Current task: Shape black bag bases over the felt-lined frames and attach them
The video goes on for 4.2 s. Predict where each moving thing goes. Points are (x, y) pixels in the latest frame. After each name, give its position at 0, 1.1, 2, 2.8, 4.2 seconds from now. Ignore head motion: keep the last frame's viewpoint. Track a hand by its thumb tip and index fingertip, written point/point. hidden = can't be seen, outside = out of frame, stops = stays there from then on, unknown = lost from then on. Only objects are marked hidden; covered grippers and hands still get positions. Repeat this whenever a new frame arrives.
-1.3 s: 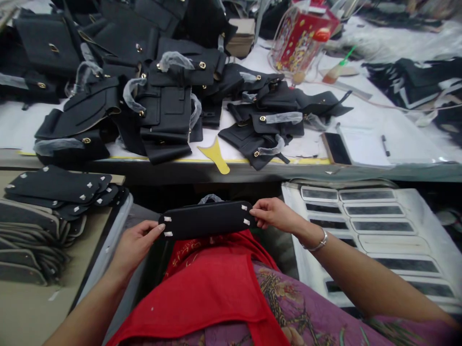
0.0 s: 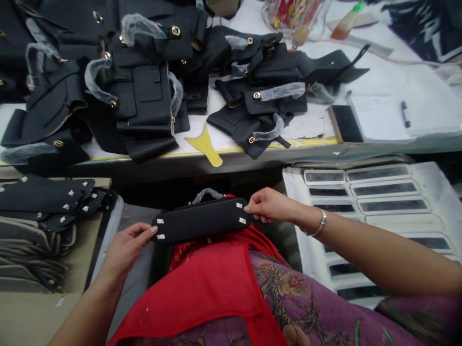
black handbag with wrapped handle: (206, 200) (179, 203) (187, 201) (206, 204) (175, 214)
left hand: (157, 228)/(153, 232) (144, 226)/(146, 233) (152, 225)/(146, 236) (243, 229)/(240, 199) (147, 233)/(143, 239)
right hand: (241, 210)/(251, 214) (236, 204)/(249, 214) (232, 209)/(245, 214) (244, 210)/(250, 215) (231, 211)/(241, 214)

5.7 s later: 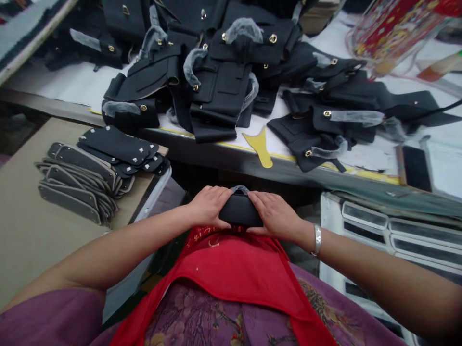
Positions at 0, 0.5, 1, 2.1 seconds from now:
left hand: (230, 227)/(235, 194) (235, 224)/(233, 193) (222, 202)/(225, 193) (205, 209)/(206, 193)
right hand: (247, 231)/(246, 196) (247, 214)/(247, 194) (257, 205)/(260, 197) (281, 218)/(279, 205)

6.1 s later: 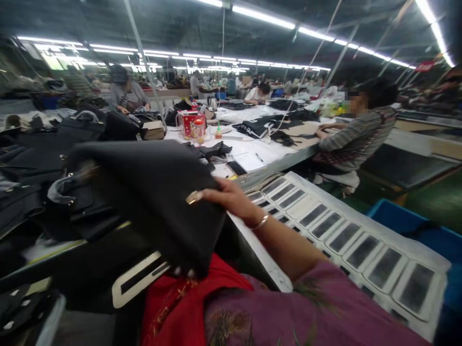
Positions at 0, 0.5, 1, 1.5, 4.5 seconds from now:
black handbag with wrapped handle: (189, 168) (189, 168) (189, 168) (173, 152) (205, 251)

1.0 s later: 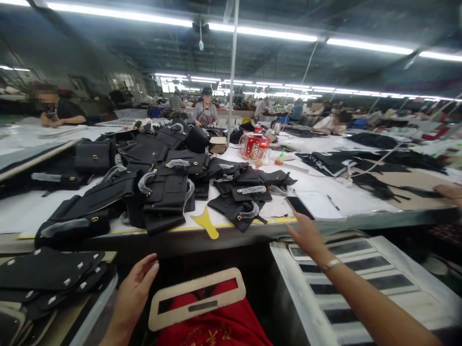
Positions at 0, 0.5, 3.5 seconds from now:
black handbag with wrapped handle: (245, 191) (236, 174) (267, 340)
left hand: (159, 264)/(155, 254) (172, 271)/(171, 258) (217, 305)/(224, 299)
right hand: (264, 214)/(266, 203) (244, 167)/(246, 169) (281, 314)/(265, 313)

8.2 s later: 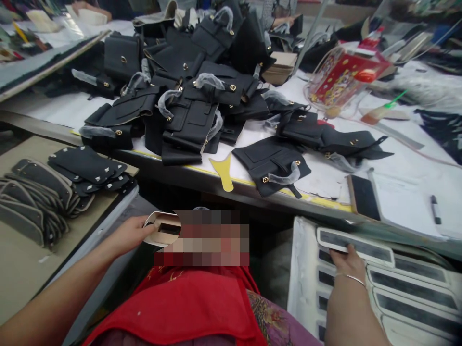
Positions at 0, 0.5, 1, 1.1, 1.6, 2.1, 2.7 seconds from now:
black handbag with wrapped handle: (180, 234) (187, 237) (117, 308) (76, 335) (76, 335) (76, 335) (136, 273)
black lining insert with white-rimmed felt base: (355, 247) (429, 262) (240, 215) (191, 232) (140, 234) (181, 209) (172, 233)
left hand: (161, 227)/(158, 229) (157, 231)/(159, 226) (173, 316)/(176, 244) (167, 284)/(179, 245) (68, 241)/(97, 227) (136, 230)/(153, 203) (144, 230)/(146, 209)
right hand: (350, 250)/(350, 245) (411, 257)/(412, 252) (251, 211)/(234, 214) (213, 228)/(196, 234) (179, 270)/(181, 197) (205, 237)/(203, 199) (191, 255)/(180, 228)

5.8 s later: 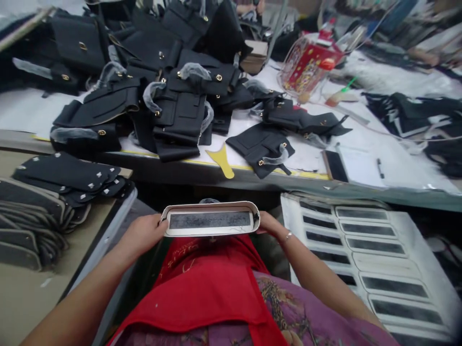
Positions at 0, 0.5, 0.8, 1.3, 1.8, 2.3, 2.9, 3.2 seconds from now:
right hand: (255, 207)/(254, 218) (249, 219)/(251, 229) (247, 212)/(250, 225) (245, 217)/(252, 228) stops

